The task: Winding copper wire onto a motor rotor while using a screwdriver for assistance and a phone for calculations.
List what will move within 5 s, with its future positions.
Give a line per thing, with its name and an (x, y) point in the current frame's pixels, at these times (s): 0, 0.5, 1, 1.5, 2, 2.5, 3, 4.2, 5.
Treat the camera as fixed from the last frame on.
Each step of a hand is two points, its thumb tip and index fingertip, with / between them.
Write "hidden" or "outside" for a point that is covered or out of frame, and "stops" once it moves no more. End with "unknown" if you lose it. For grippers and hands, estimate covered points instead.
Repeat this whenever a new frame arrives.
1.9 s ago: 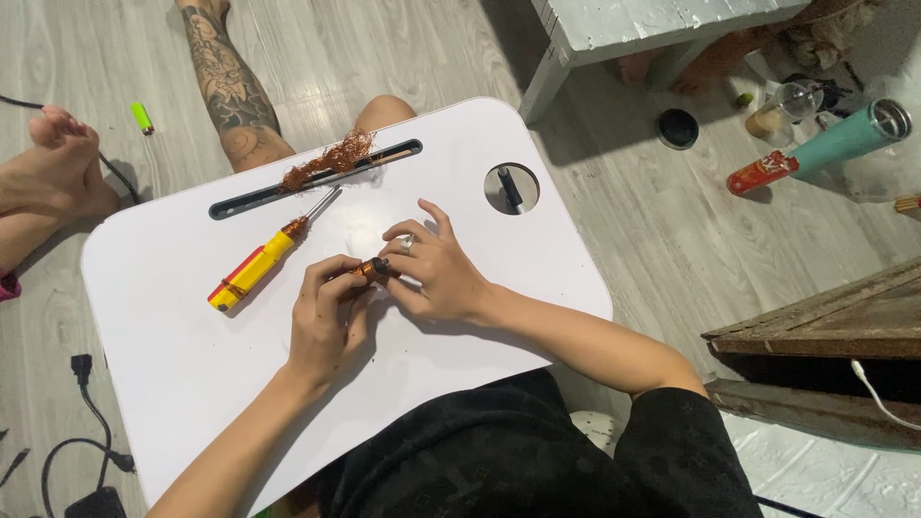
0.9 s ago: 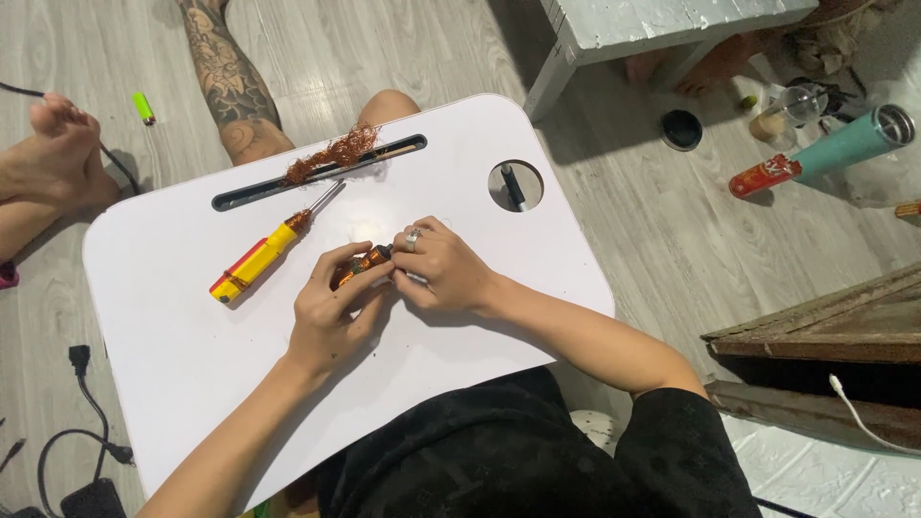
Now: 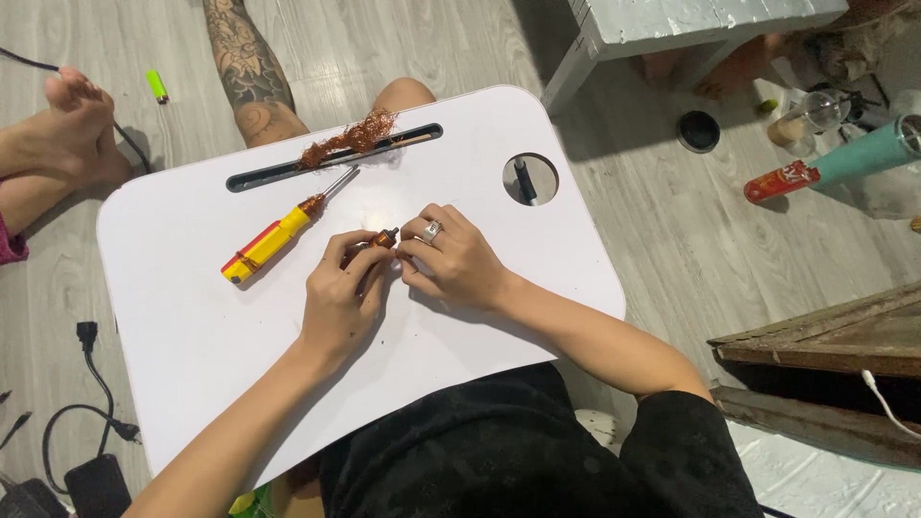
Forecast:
copper-wound motor rotor: (373, 246) (356, 241) (374, 254) (370, 251) (372, 248) (376, 253) (377, 252) (371, 247) (362, 263)
left hand: (388, 260)/(393, 251) (368, 246)/(371, 246) (383, 253)/(383, 251) (382, 254)/(384, 251) (384, 256)/(386, 252) (398, 262)/(393, 252) (398, 260)/(396, 246) (394, 257)/(396, 244) (398, 261)/(396, 238)
right hand: (392, 251)/(401, 252) (416, 244)/(409, 242) (394, 263)/(395, 247) (401, 261)/(397, 252) (398, 262)/(382, 245) (406, 251)/(400, 242) (408, 257)/(403, 243) (392, 307)/(388, 307) (388, 273)/(384, 246)

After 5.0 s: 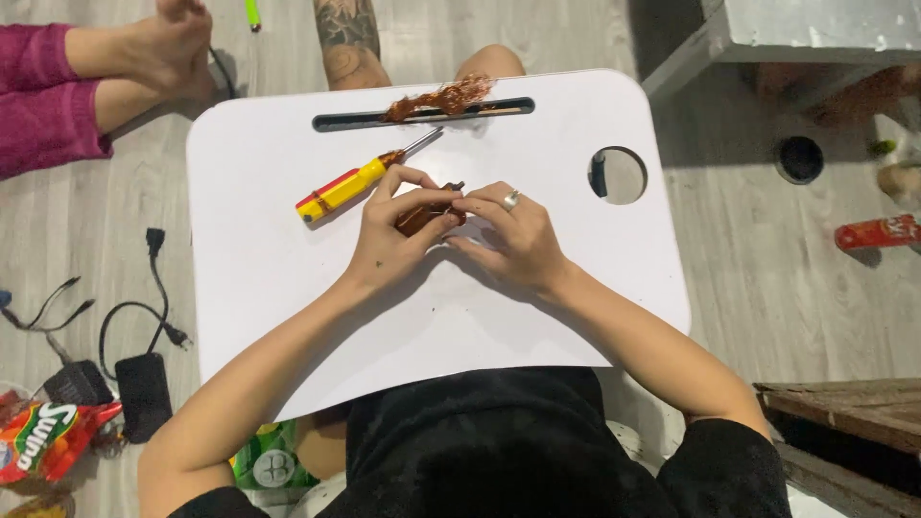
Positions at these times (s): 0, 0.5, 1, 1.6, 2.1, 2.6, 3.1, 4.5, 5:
copper-wound motor rotor: (427, 214) (427, 211) (431, 202) (450, 209) (450, 216) (450, 222) (453, 216) stops
small coil of copper wire: (456, 217) (472, 206) (471, 208) (470, 216) (479, 226) (487, 235) (489, 231) stops
smartphone with calculator app: hidden hidden hidden (210, 302) (210, 302) (210, 302) (238, 280) (98, 270) (101, 268)
left hand: (463, 219)/(466, 195) (453, 221)/(462, 187) (443, 204)/(451, 206) (462, 239)/(463, 229) (465, 235)/(476, 225) (190, 254)/(183, 231) (273, 302)/(227, 278) (154, 289)/(100, 279) (163, 289)/(100, 281)
right hand: (451, 229)/(454, 201) (464, 215)/(461, 192) (467, 217)/(459, 196) (473, 202)/(478, 176) (486, 217)/(463, 194) (490, 209)/(464, 200) (491, 203)/(468, 195) stops

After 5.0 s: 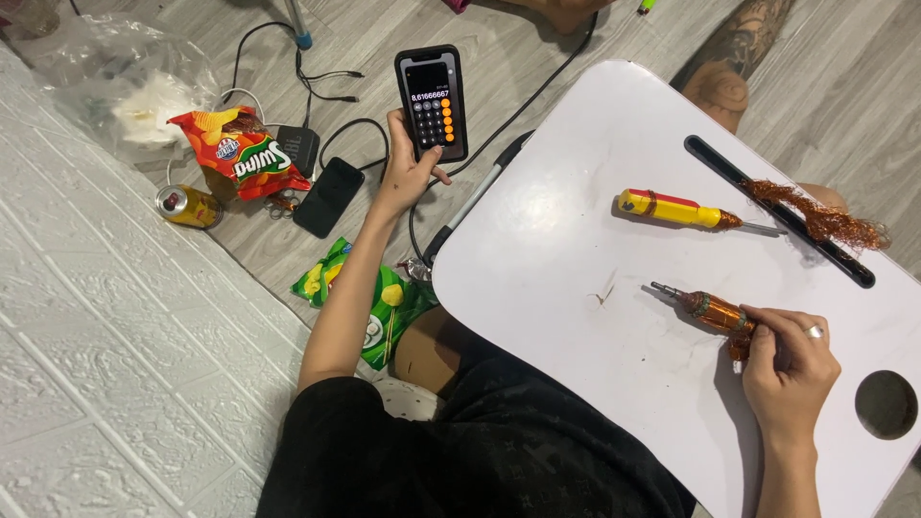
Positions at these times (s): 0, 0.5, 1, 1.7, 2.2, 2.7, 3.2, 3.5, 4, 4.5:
copper-wound motor rotor: (715, 312) (716, 312) (714, 312) (714, 311) (714, 310) (709, 307) (715, 313) (742, 324) (711, 294) (719, 291)
small coil of copper wire: (738, 350) (741, 348) (737, 347) (738, 347) (738, 344) (733, 343) (750, 346) (745, 347) (759, 334) (782, 340)
smartphone with calculator app: (430, 104) (433, 102) (418, 97) (416, 114) (423, 120) (435, 182) (475, 189) (528, 200) stops
left hand: (440, 152)/(417, 110) (448, 162)/(418, 111) (454, 156)/(399, 104) (460, 160)/(412, 119) (455, 177)/(417, 134) (436, 221)/(409, 173) (620, 108)/(636, 98) (731, 321)/(750, 304) (713, 311)/(732, 283) (714, 306)/(748, 279)
right hand: (764, 330)/(750, 310) (764, 330)/(750, 310) (763, 329)/(749, 310) (761, 326)/(747, 306) (765, 327)/(750, 309) (755, 326)/(742, 306) (714, 333)/(739, 298) (714, 340)/(751, 306) (747, 326)/(756, 316) (773, 328)/(769, 321)

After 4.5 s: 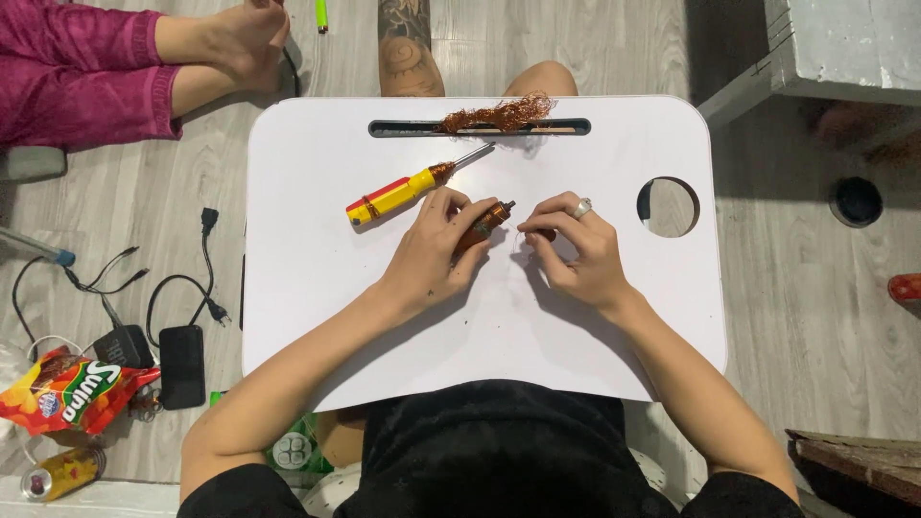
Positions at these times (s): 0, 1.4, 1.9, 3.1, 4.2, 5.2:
small coil of copper wire: (543, 235) (528, 239) (523, 242) (522, 248) (540, 252) (561, 221)
left hand: (486, 242)/(493, 201) (492, 228)/(496, 223) (495, 238)/(494, 230) (498, 236)/(492, 238) (508, 250)/(498, 243) (502, 242)/(519, 230)
right hand: (531, 230)/(522, 228) (514, 240)/(509, 231) (515, 239)/(506, 234) (504, 259)/(500, 234) (529, 217)/(529, 217) (535, 213)/(537, 212)

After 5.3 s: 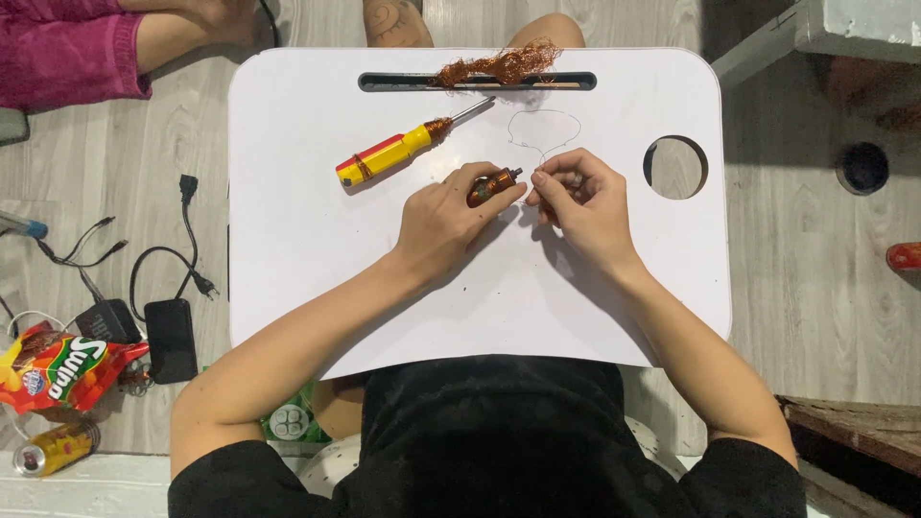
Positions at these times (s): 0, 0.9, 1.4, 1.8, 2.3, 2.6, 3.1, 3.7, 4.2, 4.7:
copper-wound motor rotor: (491, 186) (489, 198) (488, 199) (482, 198) (487, 196) (487, 192) (485, 195) (479, 209) (470, 205) (470, 206)
small coil of copper wire: (567, 183) (536, 210) (555, 196) (553, 198) (564, 185) (577, 176) (609, 163) (591, 172) (564, 183) (567, 183)
left hand: (501, 206)/(518, 191) (512, 206)/(511, 198) (512, 211)/(513, 200) (505, 201)/(509, 190) (497, 198)/(508, 192) (494, 199)/(510, 195) (489, 204)/(517, 201) (507, 209)/(521, 201) (518, 209)/(527, 200) (520, 203)/(525, 197)
right hand: (536, 176)/(537, 174) (525, 189)/(527, 181) (527, 204)/(534, 195) (524, 205)/(527, 194) (536, 195)/(536, 179) (555, 178)/(554, 165) (607, 148)/(619, 145) (576, 164)/(588, 162) (540, 190)/(556, 177) (543, 186)/(566, 162)

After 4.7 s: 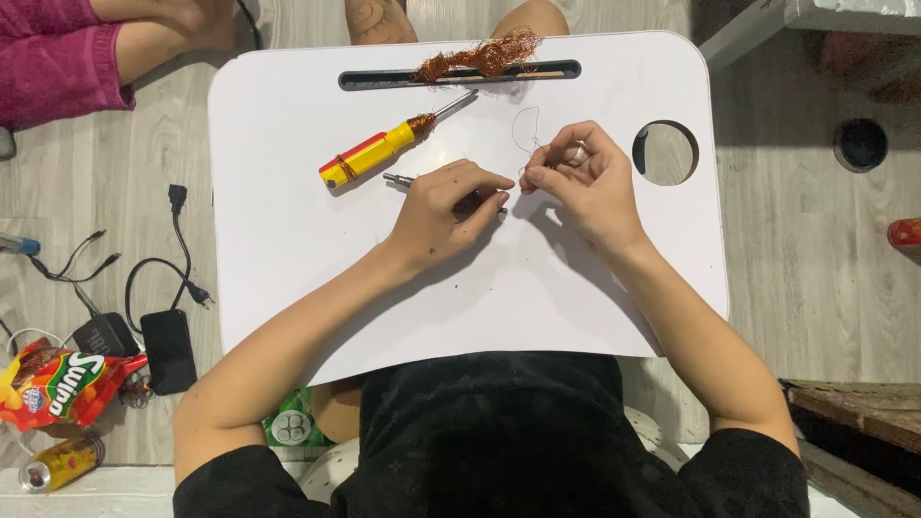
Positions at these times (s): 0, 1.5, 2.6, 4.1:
copper-wound motor rotor: (453, 197) (445, 200) (407, 184) (407, 184)
small coil of copper wire: (554, 168) (589, 151) (579, 167) (669, 136)
left hand: (506, 192)/(510, 186) (491, 204)/(496, 204) (506, 211)/(508, 194) (473, 172)/(481, 166)
right hand: (530, 173)/(552, 147) (580, 135)/(610, 131) (548, 159)/(575, 157) (649, 108)/(643, 110)

